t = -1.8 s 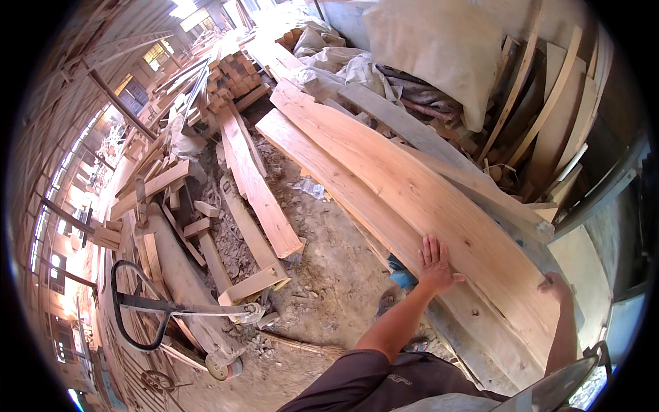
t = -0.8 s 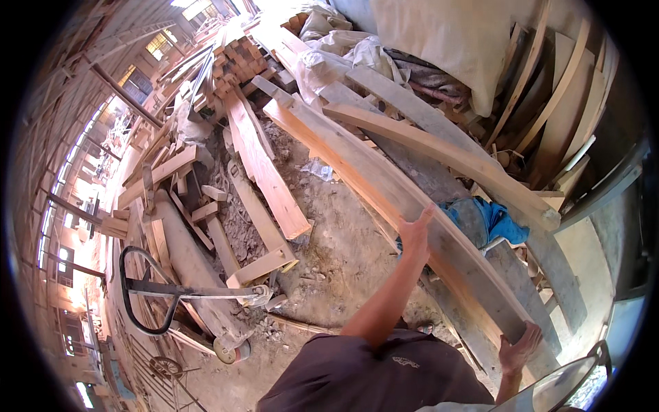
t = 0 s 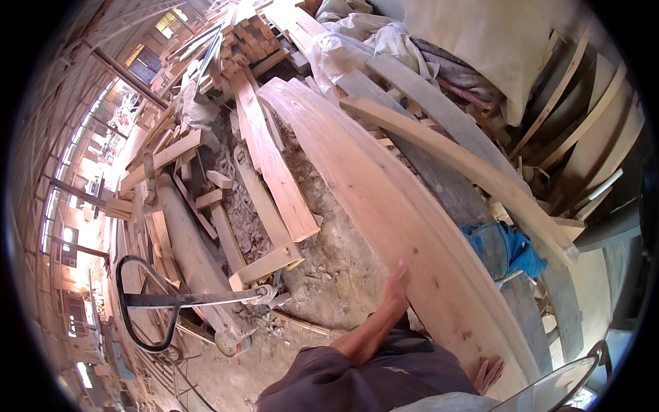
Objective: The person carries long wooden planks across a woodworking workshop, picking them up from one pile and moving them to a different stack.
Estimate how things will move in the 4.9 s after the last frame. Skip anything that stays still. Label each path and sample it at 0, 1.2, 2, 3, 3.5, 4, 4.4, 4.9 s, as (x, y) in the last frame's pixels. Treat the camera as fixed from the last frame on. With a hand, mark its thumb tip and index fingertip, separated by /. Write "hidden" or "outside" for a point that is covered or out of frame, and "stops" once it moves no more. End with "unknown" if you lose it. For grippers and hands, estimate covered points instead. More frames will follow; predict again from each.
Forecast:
long pale wooden plank with a notched end: (404, 235) (466, 282) (495, 322) (482, 332) (503, 344) stops
left hand: (403, 261)/(409, 259) (461, 301)/(447, 291) (467, 351)/(460, 336) (435, 411)/(420, 401) (511, 364)/(483, 363) (515, 377)/(491, 372) stops
right hand: (471, 371)/(489, 360) (478, 356)/(492, 337) outside (541, 400)/(550, 395) (541, 403)/(547, 398) stops

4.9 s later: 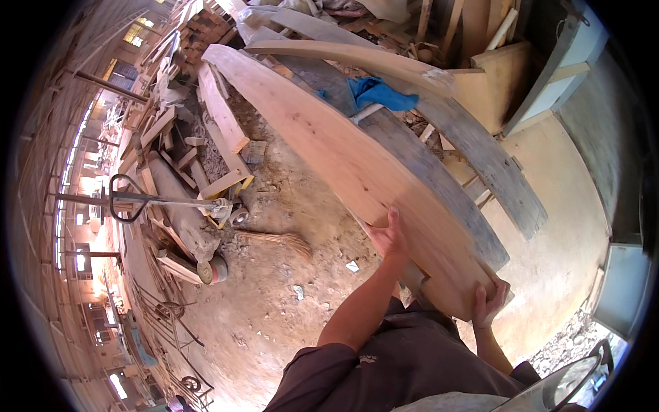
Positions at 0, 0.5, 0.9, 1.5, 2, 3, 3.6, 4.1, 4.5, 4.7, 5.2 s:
long pale wooden plank with a notched end: (340, 152) (326, 147) (320, 134) (336, 106) (314, 125) (257, 111) (254, 162) (239, 201) (240, 160) (252, 116) (325, 103)
left hand: (393, 210)/(368, 212) (394, 211)/(368, 212) (402, 210)/(375, 215) (273, 214)/(281, 214) (248, 165)/(257, 165) (239, 107)/(246, 107) (240, 151)/(242, 142) (239, 170)/(242, 159) (242, 145)/(252, 138) (244, 127)/(256, 128) (266, 132)/(278, 138)
right hand: (482, 288)/(493, 279) (481, 287)/(492, 281) (485, 282)/(494, 276) (514, 256)/(526, 253) (391, 141)/(400, 152) (327, 130)/(328, 141) (287, 206)/(285, 214) (255, 278)/(252, 284) (251, 261)/(251, 271) (263, 268)/(264, 276) (280, 258)/(281, 261)

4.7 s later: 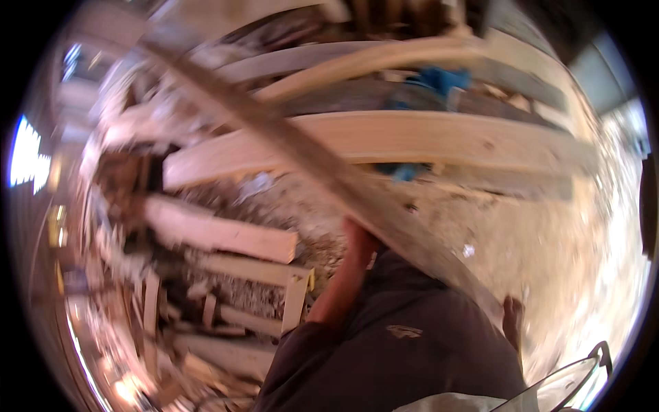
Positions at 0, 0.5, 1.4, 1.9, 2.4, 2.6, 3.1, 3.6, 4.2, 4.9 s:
long pale wooden plank with a notched end: (345, 185) (428, 113) (606, 235) (621, 313) hidden (637, 251) (626, 254) (603, 330) (549, 409) outside
left hand: (359, 201)/(374, 191) (414, 179)/(431, 175) (552, 222)/(560, 228) (615, 248)/(616, 265) (630, 252)/(627, 272) (622, 265)/(620, 274) (622, 281)/(618, 292) (600, 340)/(594, 349) (545, 399)/(537, 403) outside
right hand: (505, 296)/(503, 302) (494, 279)/(486, 284) (510, 296)/(499, 297) (529, 317)/(518, 314) (542, 319)/(531, 313) (560, 293)/(551, 286) (571, 306)/(562, 300) (556, 347)/(549, 340) (535, 393)/(536, 388) outside

